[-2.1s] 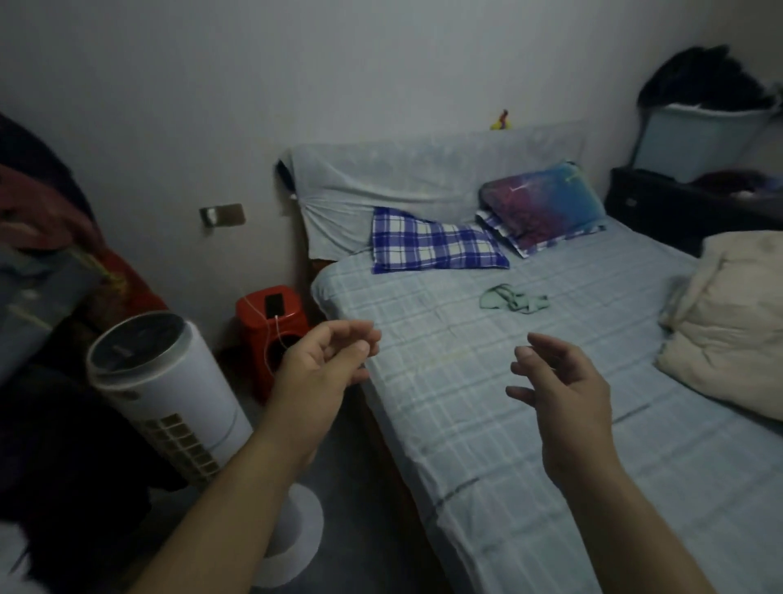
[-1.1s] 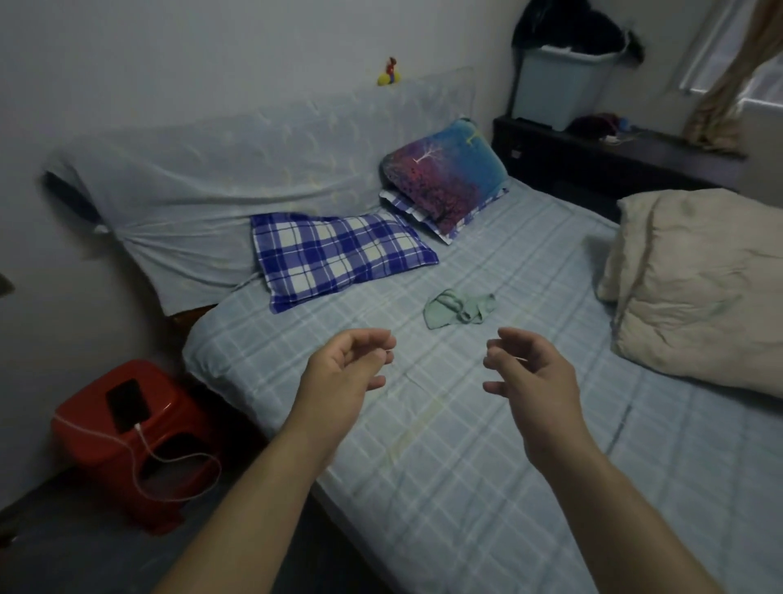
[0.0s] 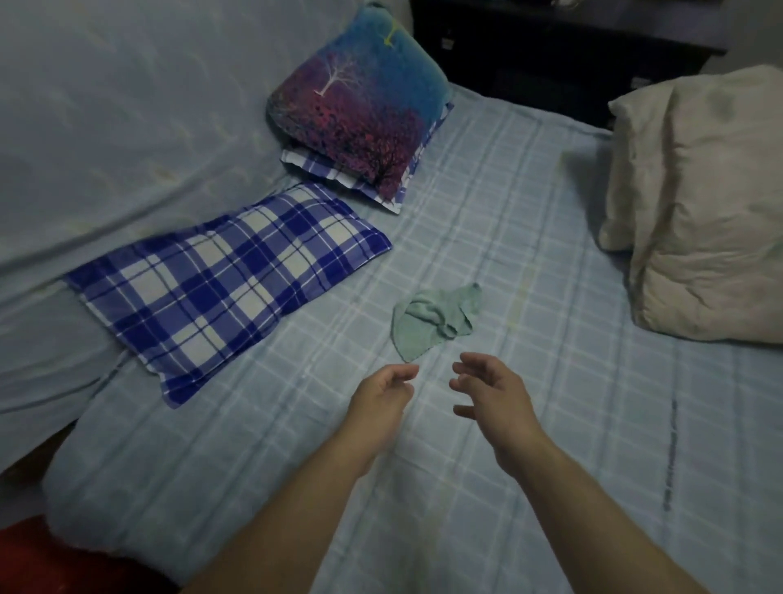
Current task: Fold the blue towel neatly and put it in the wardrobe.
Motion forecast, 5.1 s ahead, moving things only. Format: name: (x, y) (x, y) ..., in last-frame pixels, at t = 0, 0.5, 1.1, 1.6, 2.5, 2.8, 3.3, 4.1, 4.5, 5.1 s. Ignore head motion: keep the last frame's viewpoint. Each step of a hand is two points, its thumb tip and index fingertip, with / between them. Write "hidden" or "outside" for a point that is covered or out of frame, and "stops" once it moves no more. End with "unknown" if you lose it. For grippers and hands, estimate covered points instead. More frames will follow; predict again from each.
light blue-green towel: (434, 318) (434, 318) (434, 318) (461, 330) (570, 397) (549, 365) (600, 280) (566, 270) (558, 278) (482, 422)
left hand: (406, 386)/(416, 366) (405, 348)/(416, 338) (408, 351)/(412, 341) (462, 321)/(465, 316) (559, 266)/(571, 271) (534, 219)/(541, 219) (503, 162)/(504, 161) (497, 178)/(500, 179) (491, 241)/(492, 242) (408, 453)/(408, 449)
right hand: (461, 378)/(461, 355) (434, 342)/(432, 332) (428, 346)/(427, 338) (475, 319)/(479, 322) (646, 408)/(719, 429) (699, 392)/outside (782, 225)/outside (754, 210)/(721, 214) (686, 285)/(671, 283) (528, 523)/(521, 515)

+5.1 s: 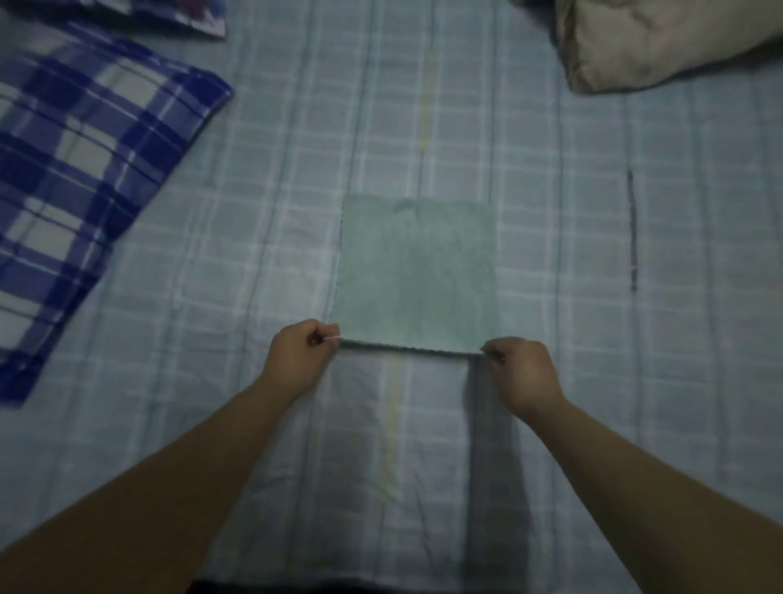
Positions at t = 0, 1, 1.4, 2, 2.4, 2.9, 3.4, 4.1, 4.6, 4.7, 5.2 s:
light blue-green towel: (417, 274) (416, 303) (414, 300) (420, 308) (419, 303) (445, 297) (461, 303) (467, 311) (460, 303) (460, 306) (467, 345)
left hand: (334, 343)/(335, 338) (395, 337)/(387, 300) (393, 285)/(387, 248) (353, 225)/(347, 214) (349, 226)/(346, 224) (397, 194)/(397, 199) (475, 210)/(478, 210) (495, 226)/(498, 221) (436, 324)/(407, 302) (435, 341)/(411, 330) (439, 393)/(421, 395)
right hand: (493, 362)/(484, 357) (423, 340)/(440, 302) (425, 286)/(439, 255) (382, 286)/(399, 287) (336, 362)/(345, 359) (404, 361)/(410, 374) (505, 364)/(501, 379) (503, 377)/(503, 397) (493, 353)/(506, 362) (488, 358)/(500, 372) (488, 398)/(504, 409)

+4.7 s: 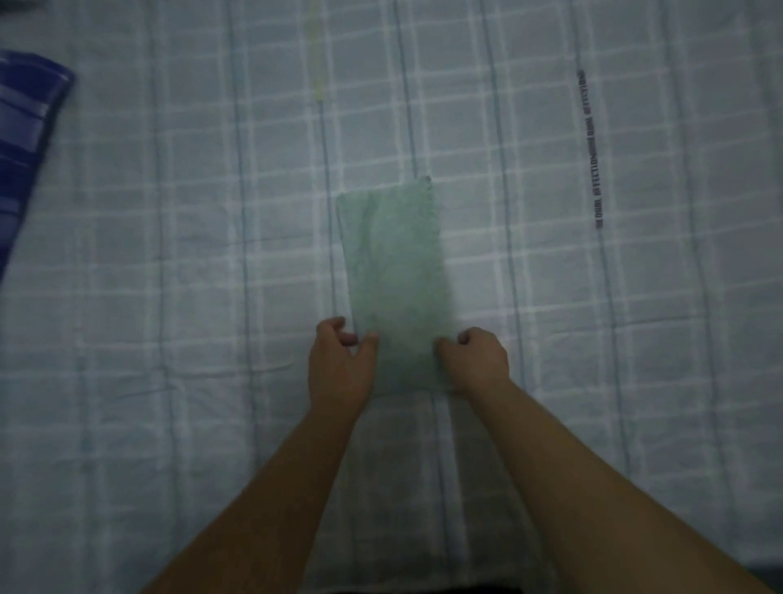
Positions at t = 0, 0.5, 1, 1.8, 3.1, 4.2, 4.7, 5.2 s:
light blue-green towel: (396, 288) (408, 333) (412, 391) (403, 344) (401, 315) (417, 307) hidden hidden
left hand: (374, 334)/(348, 325) (385, 394)/(367, 398) (381, 466)/(356, 458) (361, 342)/(347, 365) (372, 294)/(373, 298) (385, 292)/(368, 297) unknown
right hand: (439, 340)/(454, 355) (444, 387)/(462, 396) (468, 457)/(471, 420) (448, 333)/(456, 352) (419, 298)/(410, 293) (435, 300)/(443, 289) unknown

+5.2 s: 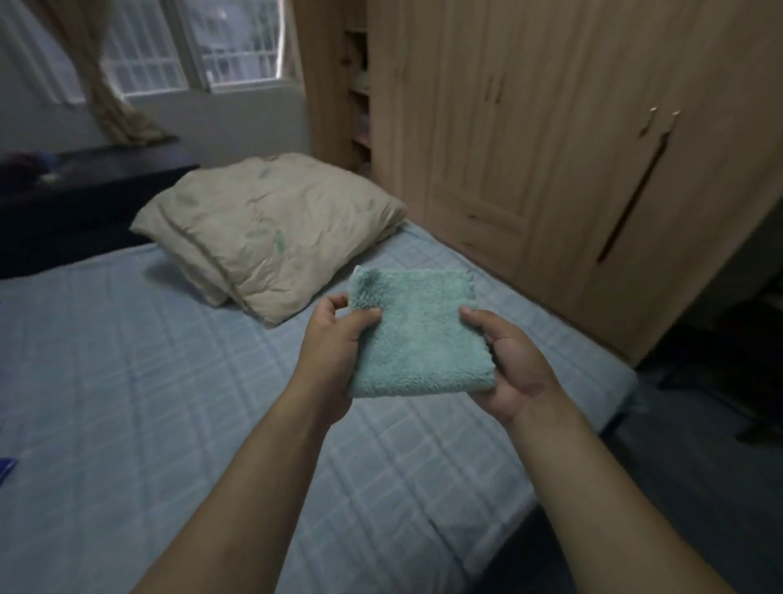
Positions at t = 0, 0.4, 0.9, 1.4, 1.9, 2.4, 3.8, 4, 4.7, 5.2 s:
light blue-green towel: (418, 333) (658, 288) outside (759, 168) (753, 145) (732, 115) (532, 68) (506, 67) (433, 60) (403, 53)
left hand: (379, 314)/(365, 300) (626, 268)/(593, 255) (757, 207)/(739, 203) (725, 151)/(728, 146) (730, 129)/(725, 130) (713, 102)/(707, 104) (519, 58)/(517, 59) (492, 59)/(491, 59) (418, 55)/(419, 54) (391, 49)/(389, 48)
right hand: (454, 316)/(422, 309) (714, 272)/(671, 258) outside outside/(779, 143) (782, 130)/(760, 125) (755, 100)/(735, 97) (542, 58)/(536, 55) (516, 55)/(511, 51) (440, 49)/(435, 48) (408, 43)/(402, 42)

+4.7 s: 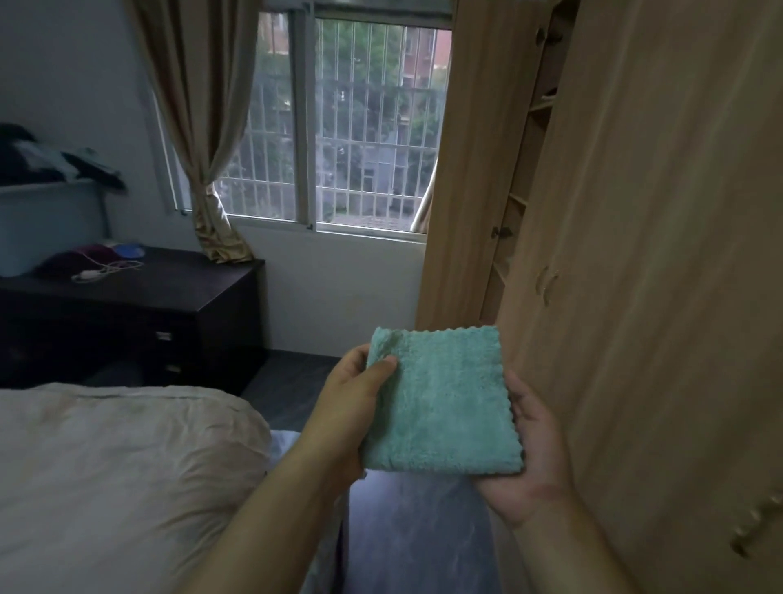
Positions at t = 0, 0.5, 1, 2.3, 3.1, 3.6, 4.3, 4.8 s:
light blue-green towel: (440, 399) (461, 294) (436, 256) (451, 230) (449, 257) (460, 271) (467, 292) (480, 322)
left hand: (392, 359)/(400, 354) (432, 276)/(432, 273) (417, 244)/(416, 245) (442, 221)/(444, 220) (447, 250)/(451, 246) (462, 263)/(465, 263) (470, 284)/(475, 285) (481, 316)/(484, 315)
right hand: (495, 371)/(461, 365) (489, 274)/(464, 270) (457, 243)/(442, 241) (466, 224)/(457, 223) (459, 254)/(456, 257) (467, 269)/(468, 274) (471, 296)/(475, 295) (483, 325)/(488, 326)

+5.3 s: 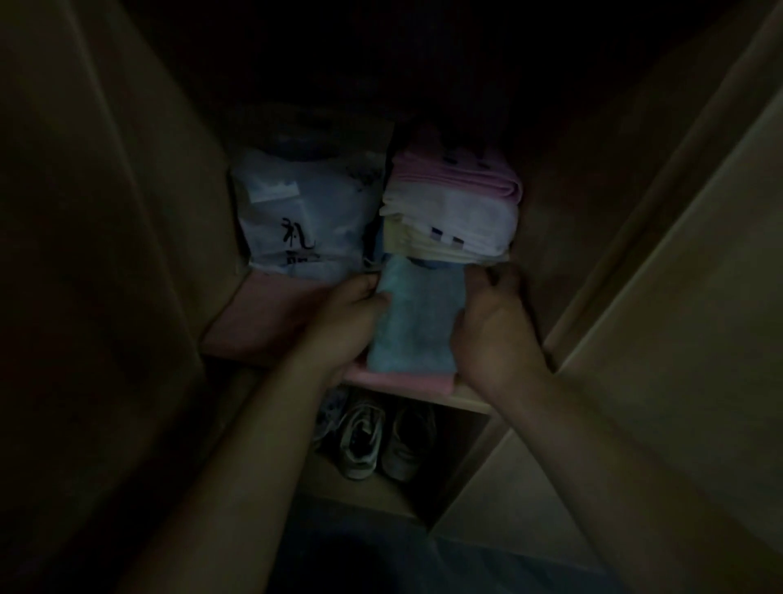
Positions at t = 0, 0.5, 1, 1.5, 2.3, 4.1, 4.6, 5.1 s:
light blue-green towel: (420, 316) (426, 324) (456, 331) (452, 337) (451, 339) stops
coral pink folded cloth: (410, 382) (410, 382) (374, 316) (357, 333) (345, 327) (350, 314) stops
dusty pink folded cloth: (267, 316) (267, 316) (262, 314) (247, 299) (246, 308) (225, 289) (216, 290) (207, 292)
left hand: (383, 299)/(404, 293) (387, 315)/(407, 300) (373, 345)/(375, 310) (326, 333)/(340, 303) (383, 394)/(388, 322) (288, 331)/(271, 284) unknown
right hand: (467, 317)/(458, 284) (464, 326)/(470, 301) (386, 361)/(406, 312) (406, 362)/(407, 317) (402, 371)/(407, 323) (269, 306)/(263, 296) unknown

